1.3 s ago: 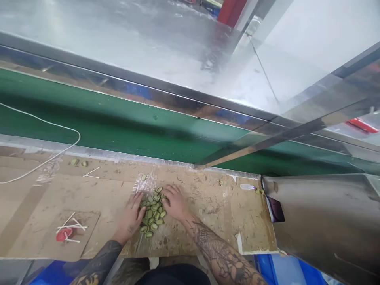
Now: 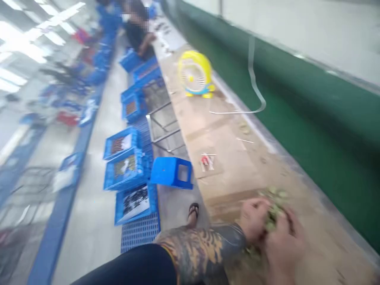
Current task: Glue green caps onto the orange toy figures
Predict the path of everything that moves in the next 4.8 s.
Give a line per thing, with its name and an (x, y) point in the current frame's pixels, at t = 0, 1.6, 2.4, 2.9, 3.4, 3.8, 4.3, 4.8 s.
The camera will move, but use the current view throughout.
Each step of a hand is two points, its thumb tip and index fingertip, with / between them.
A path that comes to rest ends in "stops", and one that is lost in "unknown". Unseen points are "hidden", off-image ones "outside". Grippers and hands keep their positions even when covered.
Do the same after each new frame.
second bunch of green caps: hidden hidden (213, 214) (242, 216) (264, 187) (253, 193) (254, 200) (255, 198)
few loose green caps: (244, 129) (244, 129) (244, 129) (244, 129) (246, 125) (246, 131) (246, 139) (245, 147)

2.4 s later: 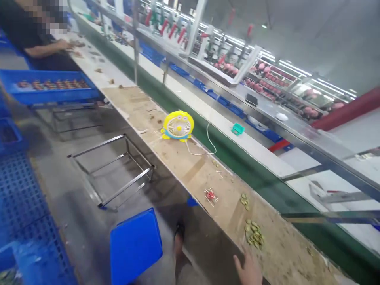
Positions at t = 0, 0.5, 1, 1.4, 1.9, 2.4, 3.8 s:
second bunch of green caps: (254, 234) (257, 223) (253, 197) (254, 203) (254, 208) (258, 205) (201, 203)
few loose green caps: (222, 162) (222, 162) (222, 162) (223, 166) (225, 171) (227, 177) (227, 177)
left hand: (145, 250)/(141, 245) (208, 168)/(205, 168) (221, 165)/(220, 160) (225, 167)/(224, 166) (241, 187)/(240, 186) (246, 196)/(247, 192) (197, 198)/(199, 199)
right hand: (235, 255)/(237, 246) (246, 226)/(256, 223) (245, 206)/(249, 199) (243, 198)/(239, 194) (260, 214)/(262, 209) (252, 203)/(250, 198) unknown

